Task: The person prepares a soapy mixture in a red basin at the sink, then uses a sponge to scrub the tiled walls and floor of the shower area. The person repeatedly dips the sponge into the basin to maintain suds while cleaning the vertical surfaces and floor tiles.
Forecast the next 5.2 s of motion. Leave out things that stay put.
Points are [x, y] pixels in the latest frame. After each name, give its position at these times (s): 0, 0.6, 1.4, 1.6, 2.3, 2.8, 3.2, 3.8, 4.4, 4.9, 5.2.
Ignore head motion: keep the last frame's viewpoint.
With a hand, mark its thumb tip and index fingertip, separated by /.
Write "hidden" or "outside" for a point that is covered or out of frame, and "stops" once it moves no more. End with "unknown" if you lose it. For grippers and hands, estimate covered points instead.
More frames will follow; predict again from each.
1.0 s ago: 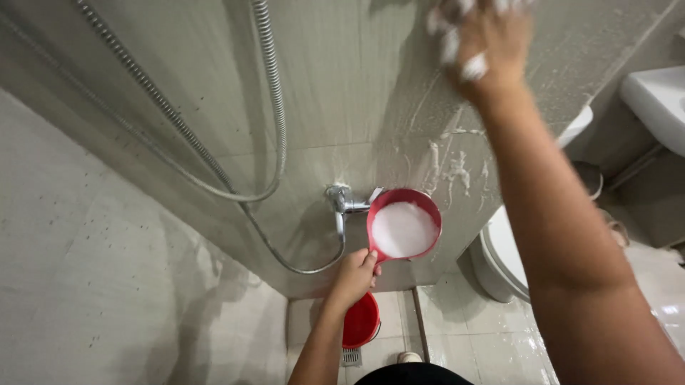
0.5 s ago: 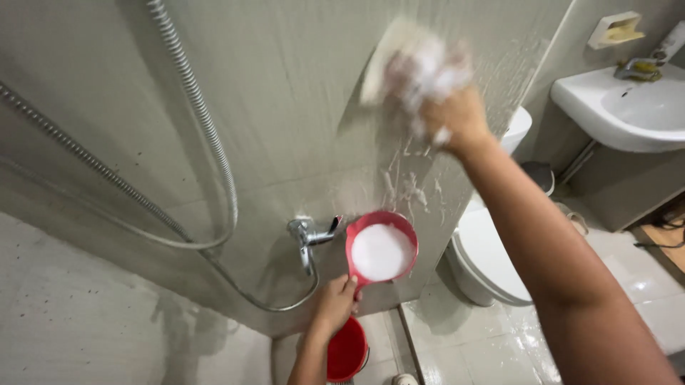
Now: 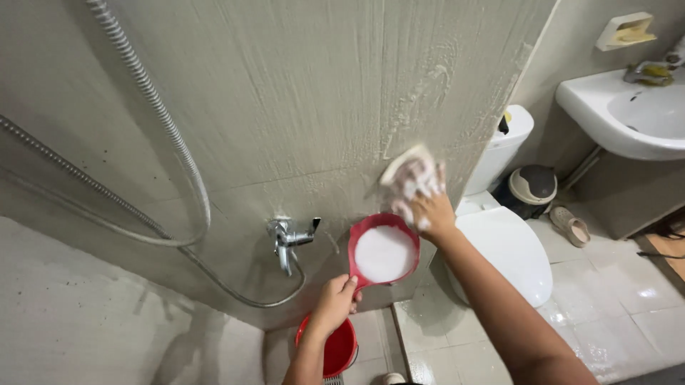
red handled basin of suds: [383, 249] [355, 252] [316, 292] [311, 293] [303, 282] [324, 259] [317, 258] [323, 270] [317, 265] [315, 267] [309, 271]
beige sponge: [407, 171] [366, 213] [322, 290] [313, 288] [321, 276] [364, 208] [343, 174] [349, 142] [329, 149] [340, 212] [312, 241]
left hand: [356, 278]/[358, 292] [337, 285]/[342, 300] [300, 327]/[303, 335] [291, 327]/[291, 335] [287, 317]/[289, 323] [304, 296]/[308, 303] [298, 293]/[301, 304] [295, 300]/[296, 311] [291, 296]/[296, 307] [290, 298]/[293, 310] [285, 297]/[286, 309]
right hand: [401, 191]/[400, 168] [383, 235]/[369, 217] [338, 293]/[329, 276] [333, 295]/[327, 282] [348, 268]/[325, 263] [371, 227]/[377, 199] [334, 204]/[329, 179] [333, 172]/[342, 140] [327, 185]/[322, 159] [339, 229]/[339, 208] [329, 251]/[322, 237]

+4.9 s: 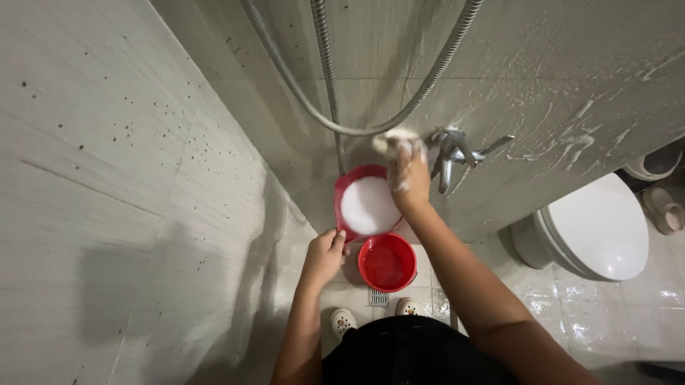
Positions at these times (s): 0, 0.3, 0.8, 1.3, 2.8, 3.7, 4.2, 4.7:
red handled basin of suds: [368, 202] [362, 206] [341, 209] [340, 218] [342, 210] [319, 219] [300, 217] [289, 200]
beige sponge: [396, 142] [371, 177] [374, 50] [302, 52] hidden [294, 149] [244, 145] [294, 185]
left hand: [344, 233]/[346, 244] [339, 232]/[340, 243] [323, 247]/[332, 261] [325, 256]/[336, 265] [328, 249]/[337, 262] [312, 260]/[325, 268] [287, 256]/[300, 266] [278, 239]/[289, 247]
right hand: [393, 161]/[395, 138] [389, 187]/[384, 172] [353, 88]/[352, 45] [309, 105]/[281, 67] [316, 17]/outside [306, 173]/[287, 166] [260, 142]/[240, 119] [289, 196]/[286, 182]

